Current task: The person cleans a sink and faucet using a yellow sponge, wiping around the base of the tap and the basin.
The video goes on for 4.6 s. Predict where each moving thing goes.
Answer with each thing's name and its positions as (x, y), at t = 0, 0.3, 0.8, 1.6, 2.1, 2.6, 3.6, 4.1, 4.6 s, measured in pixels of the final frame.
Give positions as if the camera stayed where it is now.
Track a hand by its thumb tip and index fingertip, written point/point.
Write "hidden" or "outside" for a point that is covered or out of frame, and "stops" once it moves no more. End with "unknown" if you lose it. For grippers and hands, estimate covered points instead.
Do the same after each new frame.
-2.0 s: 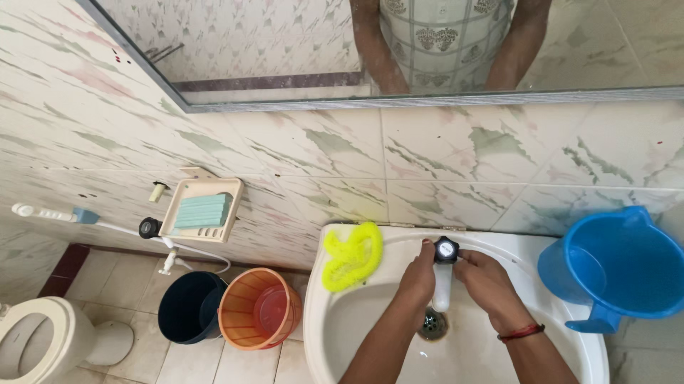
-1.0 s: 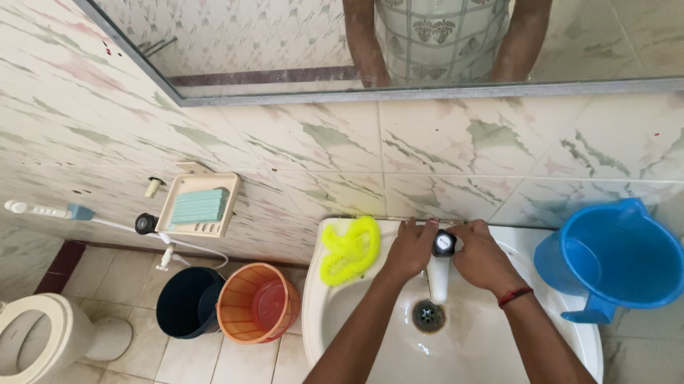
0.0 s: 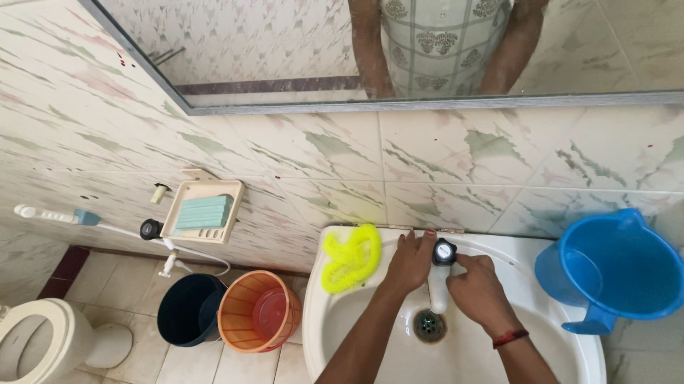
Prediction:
left hand: (432, 230)/(429, 238) (431, 234)/(427, 246) (440, 236)/(437, 245) (433, 249)/(431, 244) (418, 248)/(413, 255) (416, 250)/(447, 271) (451, 260)/(426, 258) (444, 270)/(431, 247) (456, 270)/(441, 245)
right hand: (454, 278)/(457, 256) (449, 282)/(455, 263) (446, 282)/(455, 264) (447, 282)/(453, 258) (452, 286)/(457, 259) (459, 291)/(443, 273) (435, 293)/(425, 290) (469, 295)/(462, 296) (455, 240)/(459, 237)

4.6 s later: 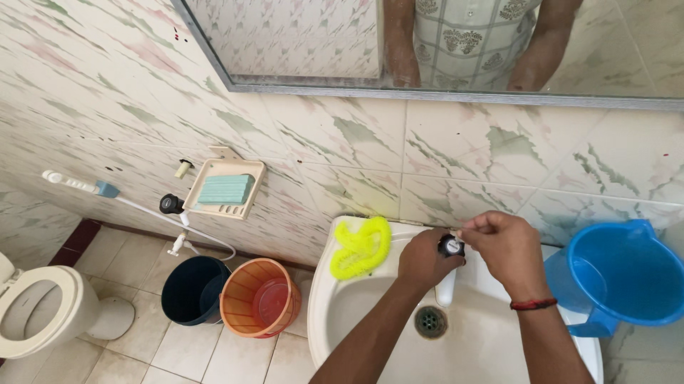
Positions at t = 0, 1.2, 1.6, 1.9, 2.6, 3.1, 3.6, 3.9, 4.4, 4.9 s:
left hand: (463, 264)/(450, 240) (452, 267)/(454, 228) (452, 263)/(457, 228) (460, 268)/(443, 242) (453, 263)/(457, 238) (460, 269)/(447, 240) (459, 265)/(455, 237) (454, 267)/(459, 232) (457, 270)/(446, 239) (459, 268)/(449, 245)
right hand: (465, 234)/(469, 231) (495, 253)/(475, 254) (485, 277)/(469, 281) (448, 298)/(436, 296) (478, 237)/(459, 239) (456, 304)/(441, 303) (474, 301)/(466, 304) (489, 244)/(470, 243) (451, 306)/(436, 308) (490, 287)/(473, 288)

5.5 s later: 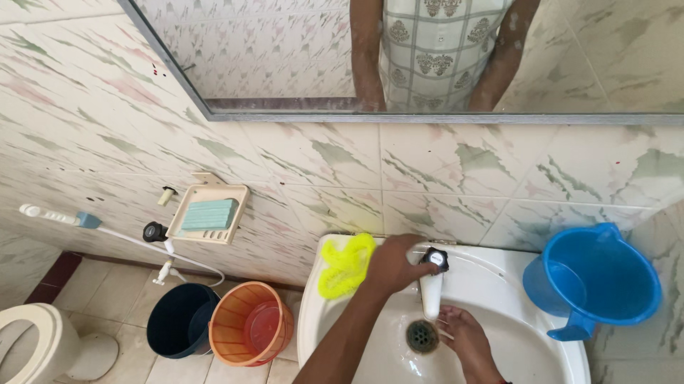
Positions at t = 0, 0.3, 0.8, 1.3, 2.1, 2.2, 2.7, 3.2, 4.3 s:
yellow mesh sponge: (345, 265) (351, 254) (359, 268) (335, 259) (340, 266) (340, 266) (340, 266) (340, 266) (380, 324)
left hand: (432, 272)/(422, 243) (369, 268)/(359, 237) (364, 280)/(365, 256) (378, 275)/(367, 246) (443, 273)/(435, 244) (445, 273)/(437, 241) (450, 275)/(431, 253) (435, 270)/(447, 249) (385, 322)/(379, 299)
right hand: (451, 313)/(441, 309) (445, 312)/(435, 310) (437, 263)/(455, 246) (445, 268)/(452, 252) (467, 285)/(455, 294) (471, 260)/(453, 268) (448, 313)/(431, 316) (464, 305)/(455, 317) (425, 264)/(440, 244)

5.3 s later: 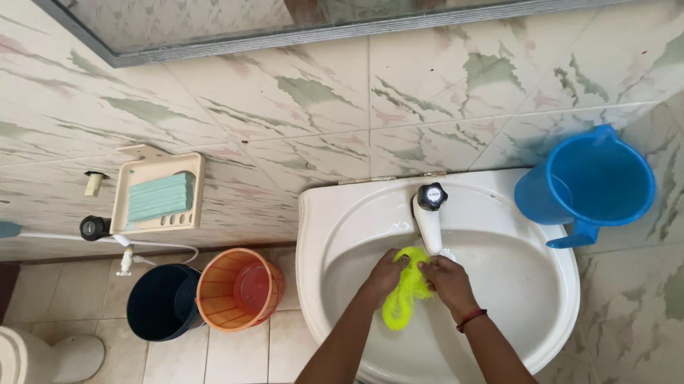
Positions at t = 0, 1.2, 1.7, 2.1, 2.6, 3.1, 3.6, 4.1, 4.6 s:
yellow mesh sponge: (407, 286) (416, 288) (425, 283) (424, 275) (421, 282) (417, 282) (422, 277) (424, 286) (412, 269)
left hand: (406, 260)/(412, 259) (413, 250)/(419, 249) (415, 250)/(430, 261) (409, 261)/(410, 254) (416, 258)/(427, 260) (413, 261)/(423, 261) (403, 262)/(409, 261) (414, 257)/(428, 260) (415, 265)/(407, 257)
right hand: (421, 265)/(422, 268) (433, 267)/(427, 262) (435, 263)/(440, 253) (441, 261)/(438, 257) (433, 259)/(426, 254) (420, 259)/(416, 257) (435, 259)/(434, 251) (430, 260)/(427, 254) (423, 254)/(423, 243)

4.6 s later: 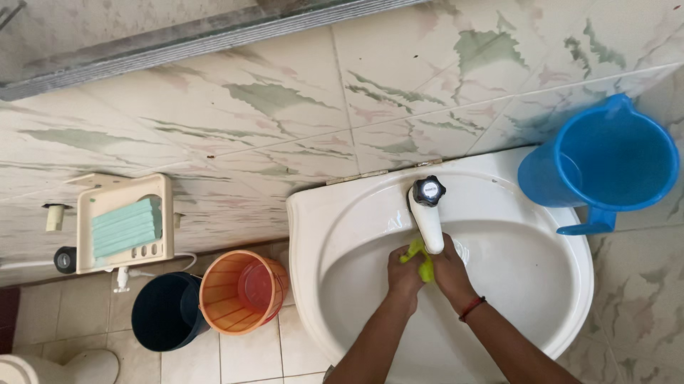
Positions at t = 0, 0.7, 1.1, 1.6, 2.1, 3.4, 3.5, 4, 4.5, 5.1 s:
yellow mesh sponge: (421, 261) (423, 259) (430, 273) (434, 265) (425, 265) (429, 262) (432, 259) (428, 264) (422, 264) (420, 257)
left hand: (423, 256)/(415, 247) (416, 252)/(423, 238) (421, 253)/(429, 250) (422, 234)/(436, 239) (423, 243)/(429, 249) (414, 249)/(416, 254) (430, 254)/(430, 262) (438, 273)/(413, 263) (422, 250)/(422, 250) (408, 239)/(414, 246)
right hand: (431, 245)/(431, 232) (419, 257)/(416, 239) (426, 258)/(426, 249) (428, 247)/(428, 238) (422, 255)/(426, 241) (430, 244)/(419, 238) (432, 239)/(422, 239) (430, 246)/(428, 251) (438, 253)/(429, 260) (428, 256)/(418, 246)

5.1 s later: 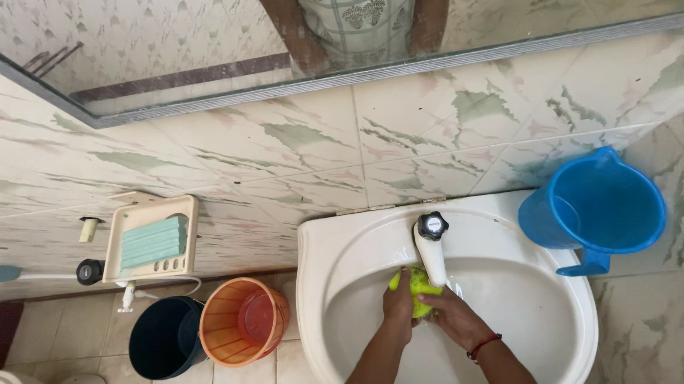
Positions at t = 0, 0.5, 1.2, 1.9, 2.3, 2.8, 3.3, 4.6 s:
left hand: (407, 272)/(413, 280) (427, 300)/(425, 303) (415, 281)/(419, 284) (426, 291)/(414, 278) (407, 273)/(426, 294) (426, 293)/(425, 282) (412, 274)/(430, 299) (421, 280)/(422, 276)
right hand: (426, 290)/(417, 280) (437, 282)/(441, 283) (426, 307)/(425, 291) (428, 276)/(419, 280) (421, 298)/(415, 278) (441, 278)/(436, 272) (439, 281)/(435, 275) (431, 280)/(444, 296)

